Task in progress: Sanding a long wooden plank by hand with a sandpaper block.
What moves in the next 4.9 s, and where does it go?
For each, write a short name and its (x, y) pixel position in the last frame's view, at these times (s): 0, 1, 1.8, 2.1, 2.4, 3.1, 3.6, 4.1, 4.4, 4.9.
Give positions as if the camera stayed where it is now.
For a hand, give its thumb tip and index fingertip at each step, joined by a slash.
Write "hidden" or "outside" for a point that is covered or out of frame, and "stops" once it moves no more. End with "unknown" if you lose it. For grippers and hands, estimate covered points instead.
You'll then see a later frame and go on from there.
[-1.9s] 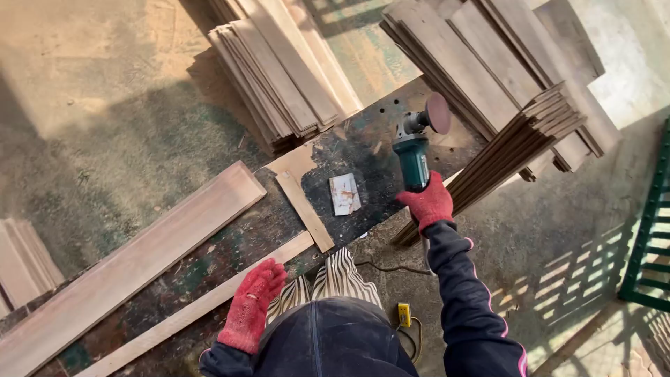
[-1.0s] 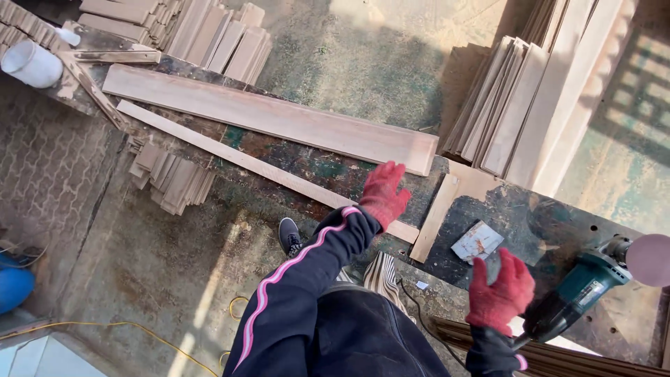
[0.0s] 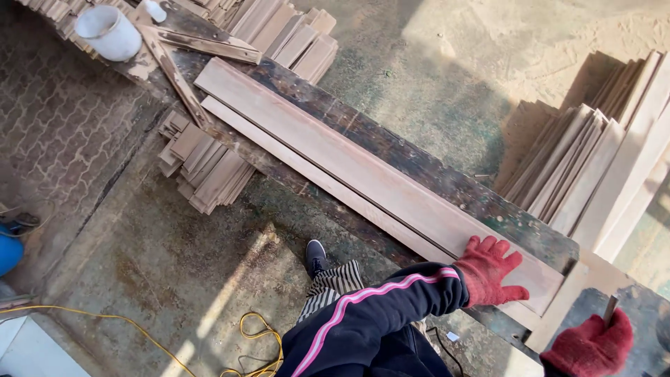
small white sandpaper block: (610, 310) (488, 224) (317, 118) (366, 138) (413, 164) (333, 139) (338, 128) (315, 104) (394, 128) (378, 125)
long wide wooden plank: (372, 180) (362, 202) (376, 191) (377, 189) (375, 192) (371, 195) (375, 192) (368, 195) stops
left hand: (524, 296)/(516, 257) (227, 73)/(211, 67) (280, 61)/(273, 29) stops
right hand: (600, 318)/(611, 311) (457, 205)/(489, 212) (290, 123)/(313, 101) (334, 129)/(362, 118) (382, 153)/(410, 148) (305, 138)/(328, 123) (315, 135)/(333, 109) (290, 115)/(308, 88) (358, 120)/(385, 112) (344, 124)/(371, 106)

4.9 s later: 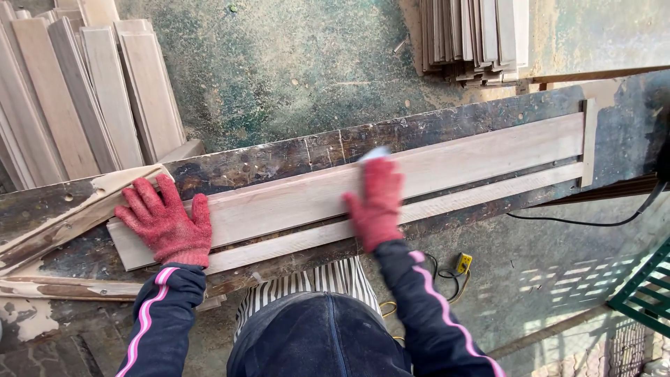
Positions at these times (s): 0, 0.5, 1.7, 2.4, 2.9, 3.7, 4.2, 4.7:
small white sandpaper block: (375, 159) (399, 152) (341, 192) (353, 193) (331, 210) (362, 177) (504, 156) (521, 127)
long wide wooden plank: (353, 186) (355, 187) (354, 182) (352, 181) (354, 183) (356, 184) (365, 180) (372, 176)
left hand: (204, 192)/(161, 173) (204, 192)/(162, 172) (201, 190)/(156, 171) (201, 188)/(157, 168) (201, 189)/(157, 169) (204, 189)/(161, 168) (204, 187)/(165, 169) (332, 170)/(306, 143)
right hand: (348, 191)/(368, 157) (365, 185)/(394, 152) (330, 223)/(336, 194) (327, 227)/(349, 195) (311, 243)/(322, 210) (337, 209)/(359, 179) (483, 166)/(502, 159) (499, 143)/(520, 128)

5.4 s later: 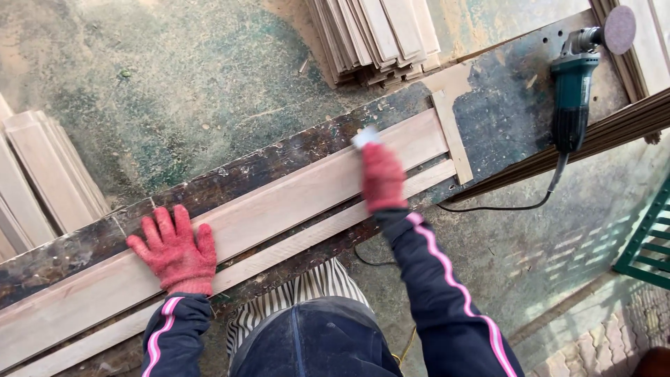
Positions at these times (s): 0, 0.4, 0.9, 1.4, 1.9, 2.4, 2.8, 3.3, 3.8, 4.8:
small white sandpaper block: (366, 140) (315, 200) (435, 122) (428, 134) (416, 157) (423, 149) (424, 134) (398, 151) (356, 157) (282, 182)
right hand: (370, 158)/(366, 151) (320, 220)/(314, 201) (430, 137)/(432, 125) (419, 146)/(421, 143) (410, 165)/(418, 165) (413, 153)/(416, 157) (422, 140)/(427, 140) (392, 154)/(401, 148) (348, 186)/(355, 159) (271, 227)/(280, 181)

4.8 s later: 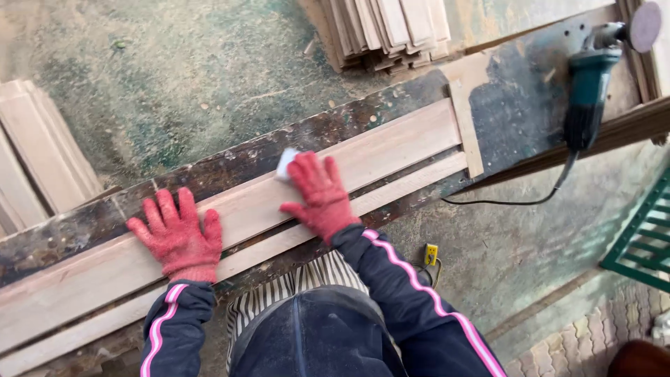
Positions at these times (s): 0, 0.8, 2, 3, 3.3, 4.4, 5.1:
small white sandpaper block: (290, 164) (437, 132) (251, 226) (335, 198) (283, 227) (367, 166) (275, 209)
right hand: (277, 212)/(288, 163) (406, 149)/(441, 133) (262, 255)/(256, 216) (348, 212)/(338, 191) (300, 228)/(283, 217) (351, 175)/(366, 167) (284, 216)/(269, 201)

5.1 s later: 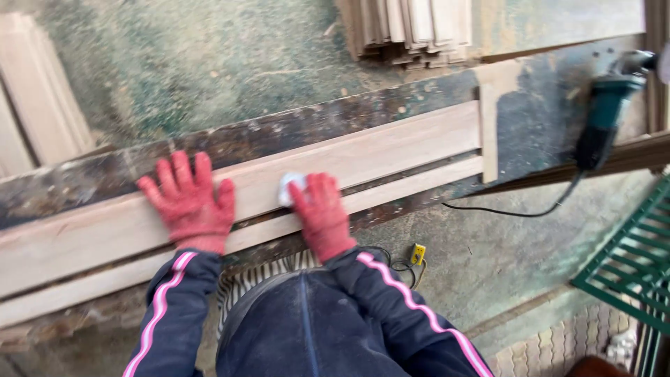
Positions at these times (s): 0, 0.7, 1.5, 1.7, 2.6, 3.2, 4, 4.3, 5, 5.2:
small white sandpaper block: (293, 188) (403, 135) (466, 111) (468, 131) (445, 155) (406, 171) (389, 177) (473, 137) (296, 184) (352, 156)
long wide wooden plank: (215, 197) (236, 189) (241, 185) (237, 196) (237, 203) (237, 201) (232, 202) (231, 203) (230, 208) (227, 208)
left hand: (229, 182)/(201, 154) (235, 181)/(208, 159) (241, 179)/(215, 164) (244, 193)/(225, 173) (245, 199)/(226, 182) (246, 197)/(224, 178) (239, 205)/(218, 180) (240, 204)/(219, 180) (238, 203)/(214, 180) (238, 202)/(213, 177)
right hand: (301, 197)/(289, 179) (394, 142)/(403, 125) (460, 124)/(467, 110) (455, 146)/(470, 130) (446, 159)/(443, 149) (415, 177)/(408, 167) (391, 181)/(393, 170) (466, 146)/(475, 140) (317, 199)/(299, 186) (348, 168)/(359, 148)

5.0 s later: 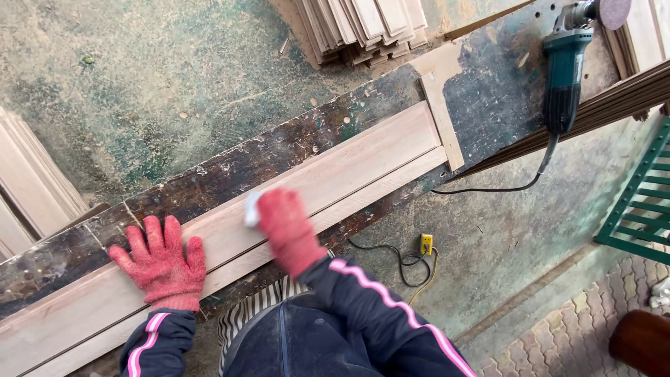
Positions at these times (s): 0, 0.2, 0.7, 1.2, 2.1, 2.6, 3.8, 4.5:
small white sandpaper block: (256, 207) (309, 170) (225, 250) (163, 276) (266, 222) (233, 232) (171, 288) (145, 305)
long wide wooden plank: (191, 243) (188, 243) (196, 239) (197, 236) (195, 235) (195, 233) (141, 270) (153, 260)
left hand: (198, 236)/(170, 219) (199, 235)/(170, 216) (202, 231)/(169, 206) (15, 334)/outside (45, 329)/outside (45, 327)/outside (38, 334)/outside (40, 335)/outside
right hand: (280, 218)/(261, 209) (308, 182)/(314, 161) (239, 262)/(222, 248) (163, 288)/(160, 273) (274, 231)/(260, 217) (247, 239)/(228, 231) (182, 289)/(170, 289) (148, 305)/(142, 301)

